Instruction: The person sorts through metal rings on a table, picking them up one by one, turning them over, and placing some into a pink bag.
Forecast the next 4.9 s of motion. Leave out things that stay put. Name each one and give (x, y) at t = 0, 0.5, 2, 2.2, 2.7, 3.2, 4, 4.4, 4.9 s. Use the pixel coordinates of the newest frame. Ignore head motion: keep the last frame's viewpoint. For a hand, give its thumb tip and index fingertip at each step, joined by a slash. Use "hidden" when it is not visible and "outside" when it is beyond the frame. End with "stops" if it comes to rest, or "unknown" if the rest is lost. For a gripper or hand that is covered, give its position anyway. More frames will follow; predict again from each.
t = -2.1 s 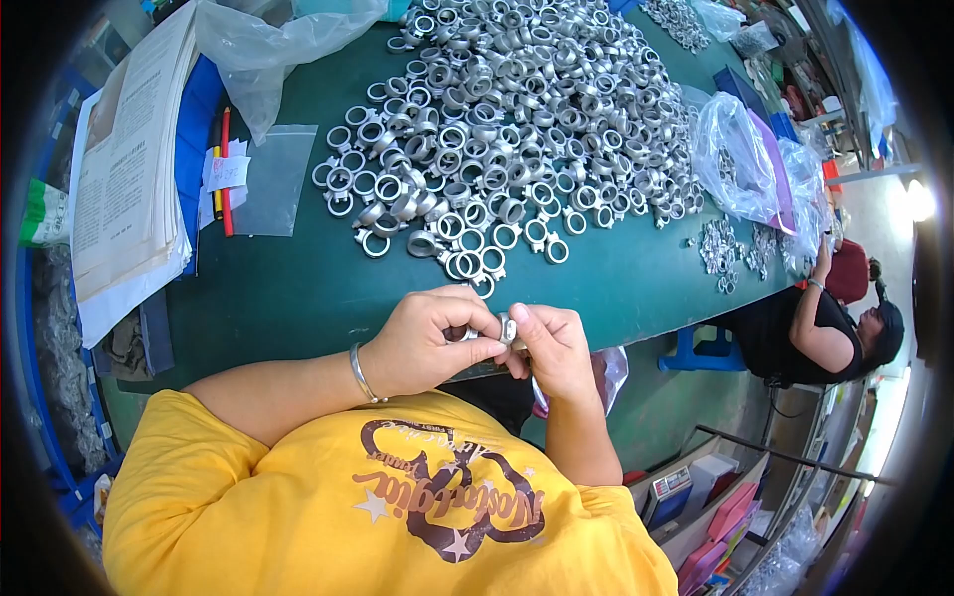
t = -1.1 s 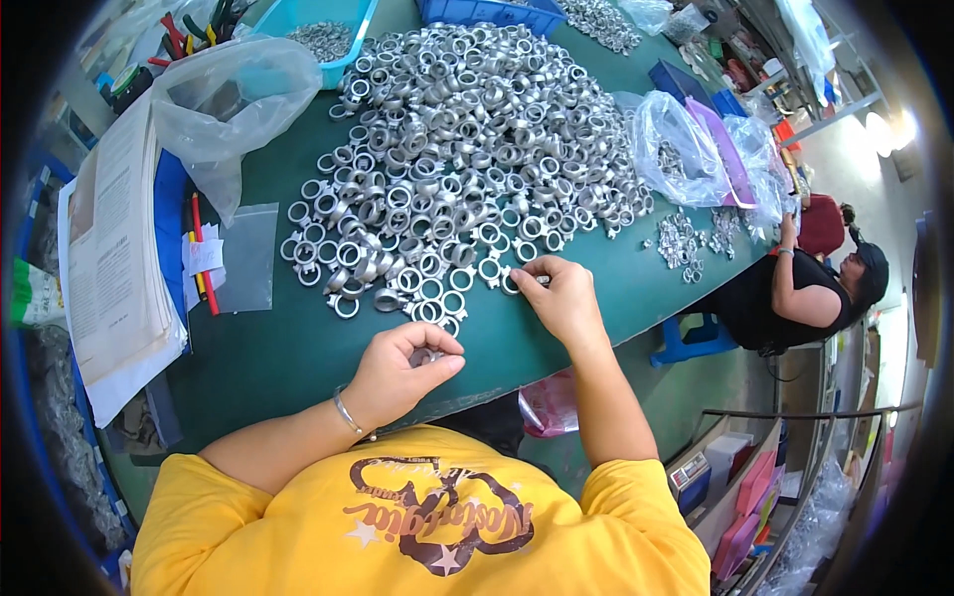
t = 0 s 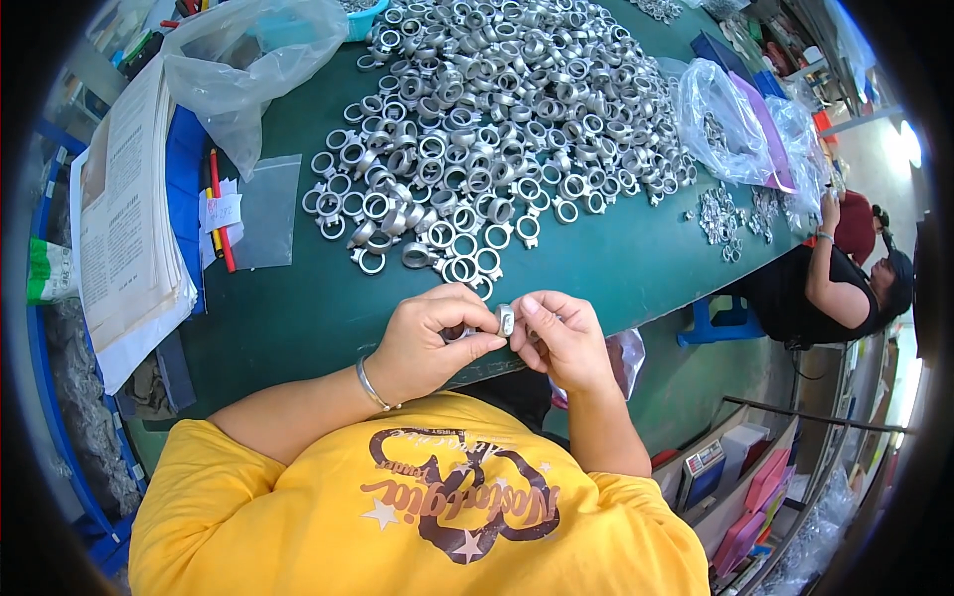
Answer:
silver metal ring: (528, 228) (528, 228) (528, 228) (528, 228) (528, 228) (524, 256) (498, 302) (500, 304) (508, 306)
handful of silver metal rings: (459, 331) (461, 333) (452, 320) (453, 321) (451, 320) (445, 305) (445, 316) stops
handful of silver metal rings: hidden hidden (546, 324) (545, 326) (573, 297) (558, 268) (533, 317) (535, 323) (546, 317)
left hand: (495, 340)/(494, 331) (496, 343)/(496, 333) (489, 326)/(481, 318) (489, 327)/(483, 317) (477, 320)/(489, 306) (476, 313)/(477, 304) (481, 314)/(485, 305) (485, 322)/(489, 305) (482, 315)/(483, 301)
right hand: (528, 299)/(510, 312) (520, 302)/(495, 310) (525, 335)/(513, 297) (510, 339)/(514, 294) (542, 278)/(549, 274) (534, 251)/(533, 242) (496, 320)/(498, 285) (497, 320)/(500, 284) (503, 314)/(517, 284)

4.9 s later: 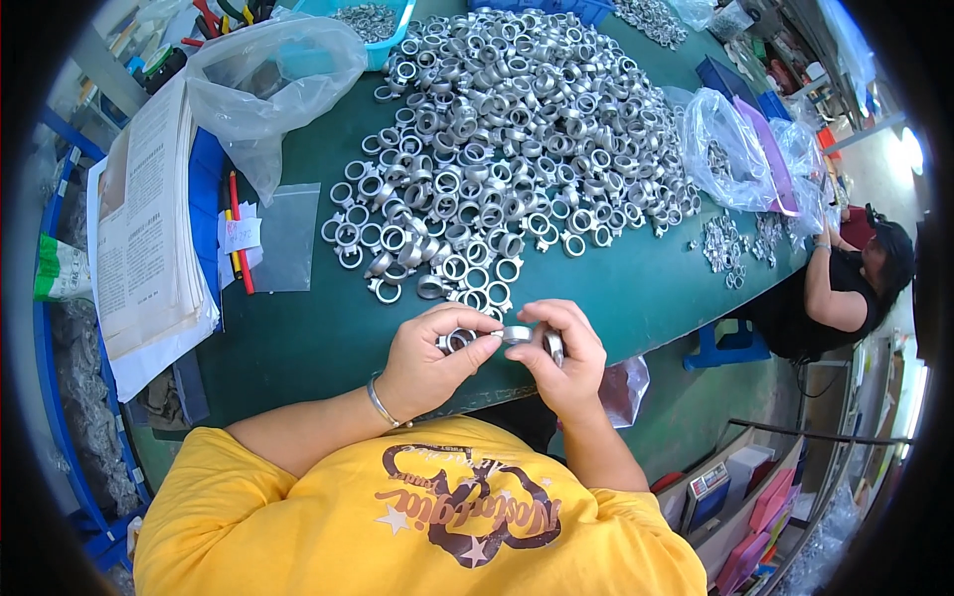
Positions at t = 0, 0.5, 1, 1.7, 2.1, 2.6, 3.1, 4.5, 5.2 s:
silver metal ring: (517, 335) (559, 342) hidden hidden hidden hidden hidden hidden hidden
silver metal ring: (507, 270) (507, 270) (521, 290) (508, 330) (511, 325) (471, 315) hidden hidden hidden
silver metal ring: (498, 294) (498, 294) (498, 294) (498, 294) (498, 294) (501, 297) (509, 324) (459, 281) hidden
silver metal ring: hidden hidden hidden hidden hidden hidden (478, 301) (478, 301) (498, 319)
handful of silver metal rings: (456, 341) (451, 331) (455, 331) (462, 347) (459, 338) (436, 323) (460, 334) (427, 308) (454, 328)
handful of silver metal rings: (553, 346) (571, 339) (556, 299) (531, 353) (542, 344) (531, 305) (542, 323) (558, 315) (533, 332)
left hand: (493, 343)/(493, 330) (488, 334)/(491, 321) (490, 335)/(491, 326) (496, 350)/(495, 339) (492, 343)/(489, 334) (465, 319)/(477, 299) (500, 341)/(499, 330) (464, 306)/(459, 299) (491, 333)/(487, 319)
right hand: (513, 343)/(526, 314) (571, 315)/(566, 305) (526, 288)/(527, 290) (517, 328)/(504, 319) (504, 347)/(513, 308) (516, 296)/(522, 288) (511, 321)/(508, 310) (521, 306)/(527, 287) (509, 312)/(509, 291)

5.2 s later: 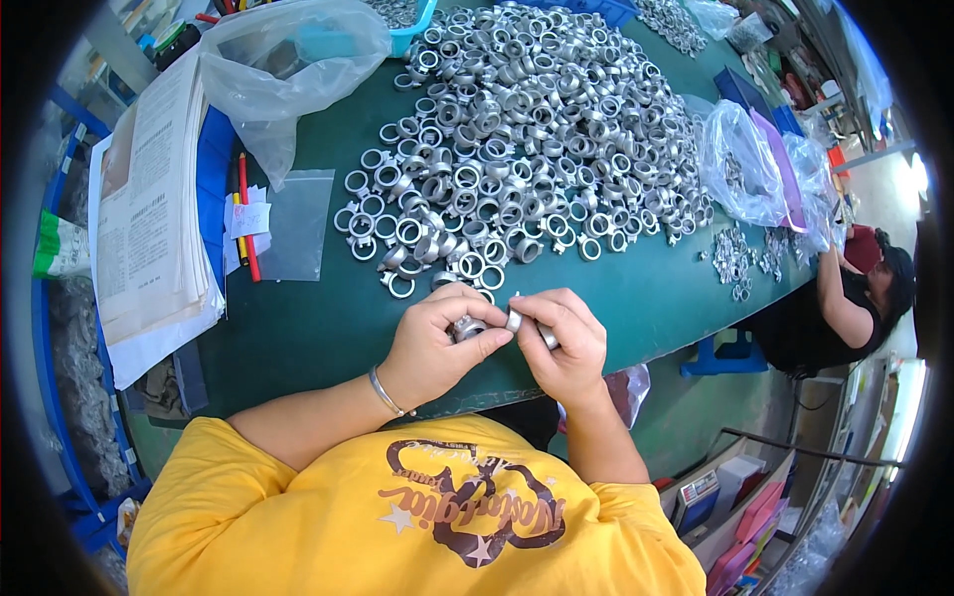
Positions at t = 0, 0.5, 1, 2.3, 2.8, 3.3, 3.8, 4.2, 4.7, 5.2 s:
silver metal ring: (513, 320) (520, 320) (513, 322) (520, 321) (518, 324) (588, 252) hidden hidden hidden hidden
silver metal ring: (497, 329) (497, 329) (497, 329) (497, 329) (497, 329) (497, 329) (497, 329) (514, 315) (516, 323) (515, 327)
handful of silver metal rings: (467, 328) (467, 337) (466, 331) (455, 320) (455, 320) (446, 317) (434, 302) (464, 319) (463, 331) (463, 331)
handful of silver metal rings: (547, 335) (549, 335) (547, 341) (555, 346) (556, 347) (613, 285) (564, 308) (552, 327) (554, 341) (553, 343)
left hand: (504, 334)/(501, 320) (504, 341)/(506, 329) (502, 337)/(500, 323) (496, 324)/(501, 305) (493, 321)/(500, 305) (487, 319)/(489, 311) (470, 295)/(470, 293) (503, 325)/(496, 312) (501, 336)/(501, 321) (498, 337)/(499, 321)
right hand: (523, 314)/(526, 293) (511, 342)/(517, 304) (511, 335)/(523, 306) (517, 337)/(552, 308) (515, 341)/(562, 307) (590, 268)/(595, 268) (541, 297)/(545, 289) (528, 315)/(534, 304) (521, 336)/(528, 318) (520, 336)/(527, 321)

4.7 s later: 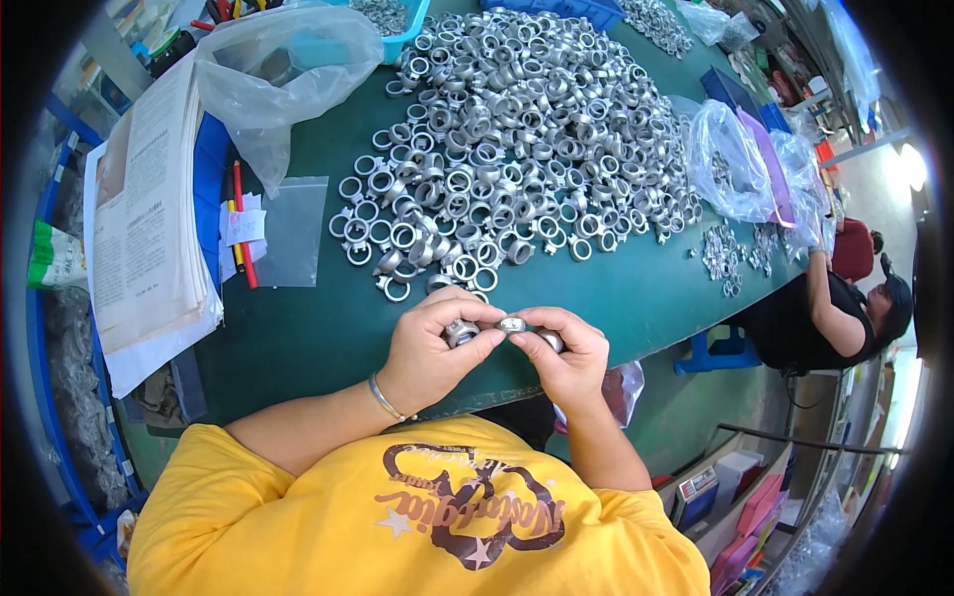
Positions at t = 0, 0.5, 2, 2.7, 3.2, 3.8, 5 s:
silver metal ring: (484, 279) (484, 279) (484, 279) (484, 279) (484, 279) (484, 279) (511, 325)
handful of silver metal rings: (459, 332) (458, 333) (455, 331) (456, 327) (443, 317) (419, 298) (456, 328)
handful of silver metal rings: (549, 340) (548, 342) (555, 342) (547, 347) (535, 352) (549, 308) (543, 346)
left hand: (496, 336)/(496, 322) (494, 338)/(494, 322) (492, 329)/(497, 320) (493, 331)/(493, 315) (482, 314)/(484, 315) (452, 283)/(454, 286) (493, 334)/(494, 317)
right hand: (516, 337)/(522, 318) (515, 336)/(521, 322) (520, 343)/(532, 321) (510, 337)/(534, 314) (529, 321)/(508, 308) (521, 301)/(522, 302) (505, 344)/(511, 334)

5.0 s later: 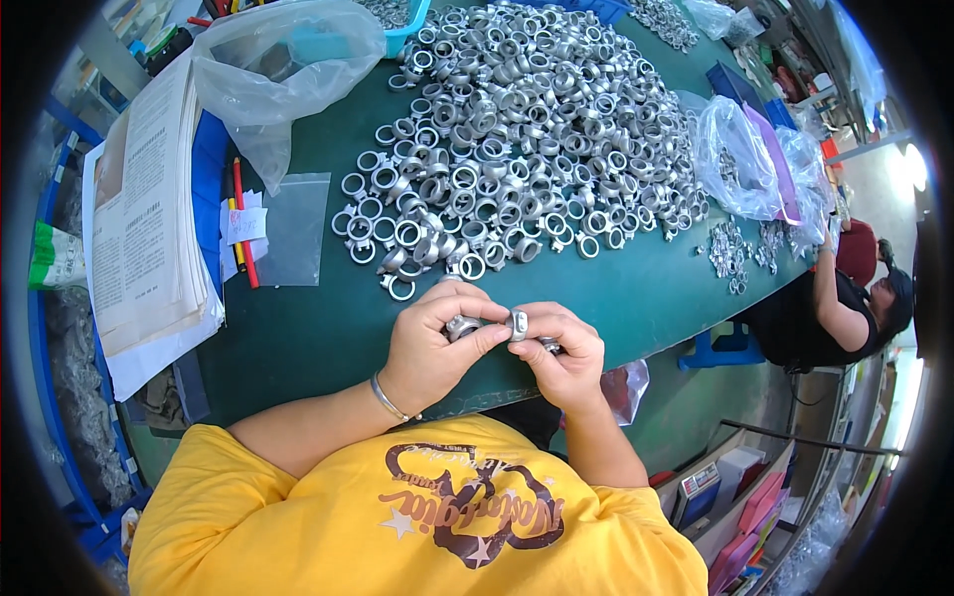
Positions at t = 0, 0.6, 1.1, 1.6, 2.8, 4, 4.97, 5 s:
silver metal ring: (482, 306) (482, 306) (482, 306) (482, 306) (482, 306) (511, 353) (598, 296) (633, 271)
handful of silver metal rings: (550, 346) (556, 340) (550, 335) hidden (633, 355) hidden hidden hidden
left hand: (499, 333)/(501, 316) (504, 337)/(505, 323) (494, 325)/(496, 313) (516, 359)/(516, 336) (386, 284)/(358, 215) (500, 373)/(501, 357) (495, 358)/(496, 349) (497, 357)/(499, 349)
right hand: (511, 344)/(518, 333) (522, 331)/(535, 311) (516, 330)/(534, 315) (499, 283)/(456, 267) (634, 356)/(634, 349) (522, 354)/(526, 340) (599, 302)/(598, 287) (637, 279)/(635, 266)

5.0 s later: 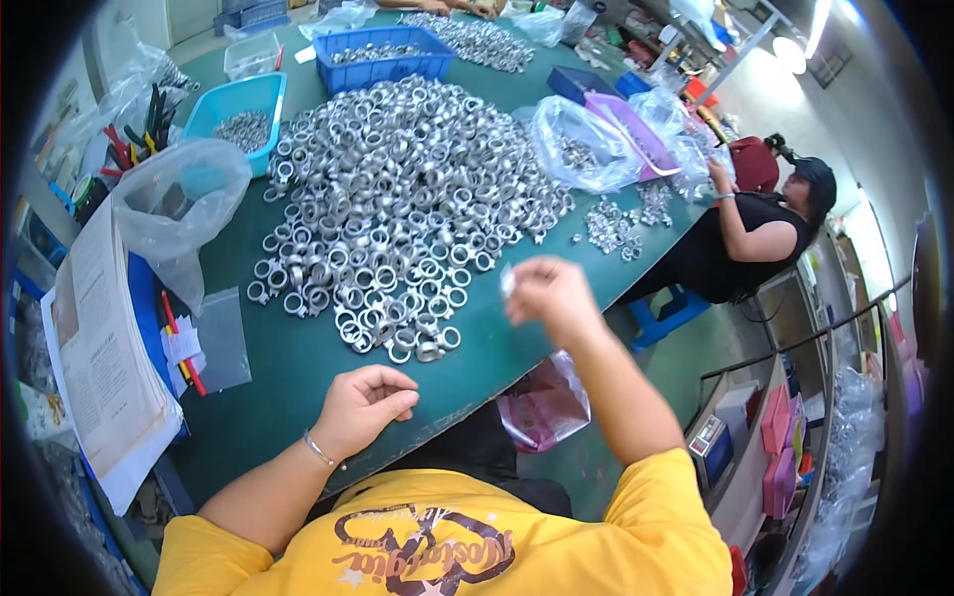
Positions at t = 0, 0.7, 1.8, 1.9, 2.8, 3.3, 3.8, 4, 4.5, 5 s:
silver metal ring: (449, 337) (453, 342) (420, 389) (418, 389) (422, 384) (415, 380) (352, 370) (366, 387) (376, 405) (368, 396)
silver metal ring: (429, 352) (429, 352) (429, 352) (429, 352) (429, 352) (424, 370) (420, 385) (411, 380) stops
left hand: (413, 397)/(413, 390) (410, 392)/(412, 384) (415, 401)/(414, 386) (416, 404)/(416, 388) (411, 398)/(413, 388) (400, 380)/(409, 375) (390, 365)/(389, 368) (416, 393)/(411, 387) (419, 405)/(418, 394) (417, 398)/(414, 386)
right hand: (515, 288)/(510, 279) (461, 339)/(461, 329) (438, 410)/(441, 397) (436, 409)/(446, 394) (437, 394)/(441, 371) (427, 401)/(444, 383) (437, 380)/(442, 371) (436, 382)/(436, 371) (426, 407)/(422, 375) (430, 392)/(435, 363)

